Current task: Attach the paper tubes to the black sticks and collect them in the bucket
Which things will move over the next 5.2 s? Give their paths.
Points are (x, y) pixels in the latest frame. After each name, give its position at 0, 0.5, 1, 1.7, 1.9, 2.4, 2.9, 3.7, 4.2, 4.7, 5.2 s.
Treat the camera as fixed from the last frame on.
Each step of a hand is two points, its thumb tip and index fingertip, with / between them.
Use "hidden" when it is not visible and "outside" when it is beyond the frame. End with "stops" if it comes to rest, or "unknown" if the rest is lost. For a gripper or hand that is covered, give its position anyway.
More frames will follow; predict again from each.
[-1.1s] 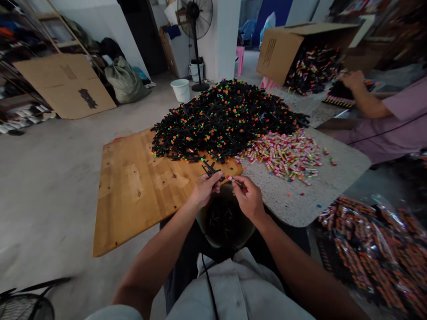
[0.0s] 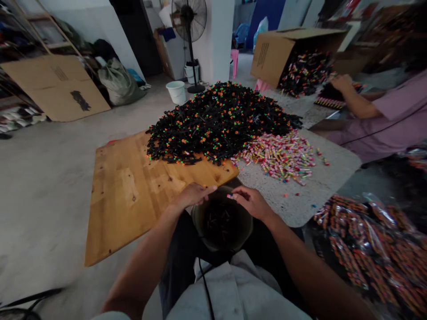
black plastic stick: hidden (190, 162) (195, 172) (215, 182) (215, 184) (214, 188) (214, 192) (219, 196) (211, 193) hidden hidden
pink paper tube: hidden hidden (241, 166) (230, 177) (228, 179) (227, 184) (228, 190) (230, 196) (226, 185) hidden hidden
left hand: (217, 188)/(206, 200) (192, 164)/(191, 160) (196, 180)/(194, 172) (223, 184)/(225, 180) (224, 188)/(226, 186) (224, 191)/(224, 192) (222, 196)/(225, 196) (227, 200)/(228, 199) (223, 191)/(222, 192) (213, 165)/(214, 157) unknown
right hand: (232, 195)/(232, 197) (236, 163)/(238, 165) (239, 169)/(240, 169) (232, 177)/(228, 176) (230, 180)/(225, 178) (230, 184)/(225, 182) (232, 192)/(226, 190) (231, 198)/(227, 198) (265, 169)/(264, 171) (261, 169)/(264, 169) (239, 180)/(239, 179)

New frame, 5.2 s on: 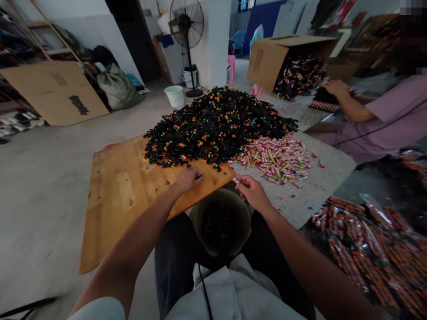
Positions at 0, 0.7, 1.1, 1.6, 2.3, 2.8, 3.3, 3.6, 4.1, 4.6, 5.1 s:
black plastic stick: (212, 172) (216, 188) (217, 194) (219, 199) hidden hidden hidden hidden hidden hidden hidden
pink paper tube: (236, 180) (229, 188) (228, 193) (227, 197) hidden hidden hidden hidden hidden hidden hidden
black plastic stick: hidden (185, 175) (185, 175) (185, 175) (186, 174) (185, 183) (193, 181) (200, 178) (210, 183) stops
pink paper tube: hidden hidden hidden hidden hidden (239, 189) (226, 198) (217, 197) (226, 189) (224, 194) (224, 195)
right hand: (236, 183)/(236, 182) (231, 188)/(230, 187) (230, 193)/(228, 191) (230, 197)/(226, 196) (272, 181)/(273, 179) (239, 193)/(240, 193) (225, 202)/(227, 202) (217, 199)/(218, 199) (225, 191)/(227, 192) (225, 195)/(226, 195) (225, 197)/(225, 195)

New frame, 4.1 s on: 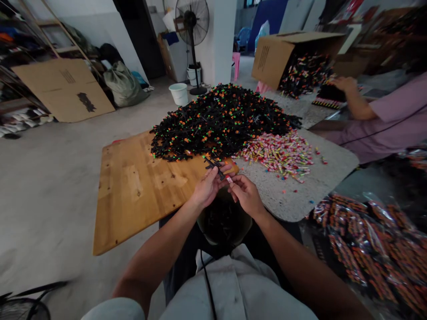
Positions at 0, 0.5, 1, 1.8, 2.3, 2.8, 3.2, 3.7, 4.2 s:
black plastic stick: hidden hidden hidden hidden hidden hidden (221, 155) (210, 162) (216, 189)
pink paper tube: hidden hidden hidden hidden hidden hidden hidden (253, 174) (226, 179)
right hand: (228, 182)/(230, 184) (228, 186)/(229, 186) (228, 187)/(228, 186) (230, 185)/(231, 184) (234, 184)/(236, 184) (257, 183)/(254, 184) (268, 172)/(268, 171) (249, 174)/(250, 174) (224, 178)/(225, 180)

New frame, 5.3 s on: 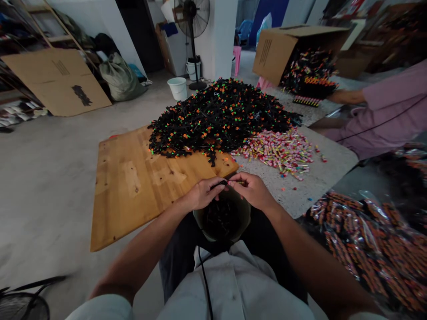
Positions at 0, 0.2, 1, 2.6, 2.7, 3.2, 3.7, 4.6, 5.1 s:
black plastic stick: (211, 158) (211, 158) (211, 158) (200, 167) (200, 168) (209, 169) (211, 169) (209, 173) (218, 179)
pink paper tube: hidden hidden hidden (261, 164) (257, 163) (224, 181) (226, 180) (226, 184) (237, 184)
left hand: (225, 187)/(228, 188) (224, 187)/(228, 185) (228, 190)/(227, 195) (202, 158)/(202, 165) (202, 158)/(203, 165) (205, 156)/(214, 167) (208, 159)/(217, 170) (208, 165)/(218, 177) unknown
right hand: (230, 183)/(228, 184) (230, 183)/(229, 184) (228, 180)/(230, 184) (261, 167)/(263, 165) (255, 168)/(256, 166) (226, 183)/(223, 179) (229, 181)/(227, 181) (230, 180)/(229, 181) (238, 182)/(236, 185)

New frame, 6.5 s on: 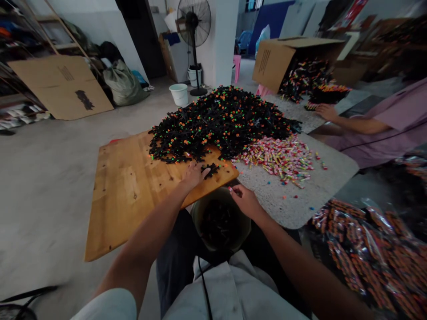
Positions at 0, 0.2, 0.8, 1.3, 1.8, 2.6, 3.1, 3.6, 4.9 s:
black plastic stick: hidden (211, 170) (212, 184) (221, 188) (222, 190) (224, 195) hidden hidden hidden
right hand: (231, 191)/(230, 192) (229, 194)/(229, 195) (232, 183)/(230, 183) (233, 188)/(229, 187) (234, 188)/(232, 193) (232, 190)/(232, 196) (265, 172)/(264, 171) (264, 172)/(265, 172) (227, 197)/(225, 188)

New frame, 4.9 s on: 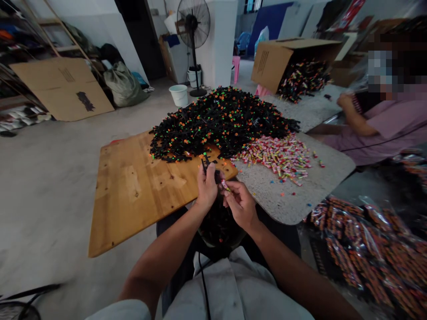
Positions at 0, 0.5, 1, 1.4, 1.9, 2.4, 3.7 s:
black plastic stick: (211, 172) (211, 173) (218, 178) (219, 181) (225, 198) hidden hidden
pink paper tube: (225, 186) (222, 190) (234, 187) (235, 188) (240, 200) hidden hidden
black plastic stick: hidden hidden (209, 164) (209, 164) (209, 164) (210, 161) (221, 177)
left hand: (213, 161)/(214, 170) (213, 164)/(213, 173) (226, 182)/(228, 188) (234, 189)/(234, 188) (225, 230)/(222, 233) (211, 165)/(210, 162) (224, 179)/(226, 177)
right hand: (226, 193)/(224, 184) (223, 197)/(221, 190) (238, 189)/(234, 184) (238, 191)/(235, 187) (237, 200)/(235, 199) (266, 164)/(268, 160) (232, 179)/(227, 180)

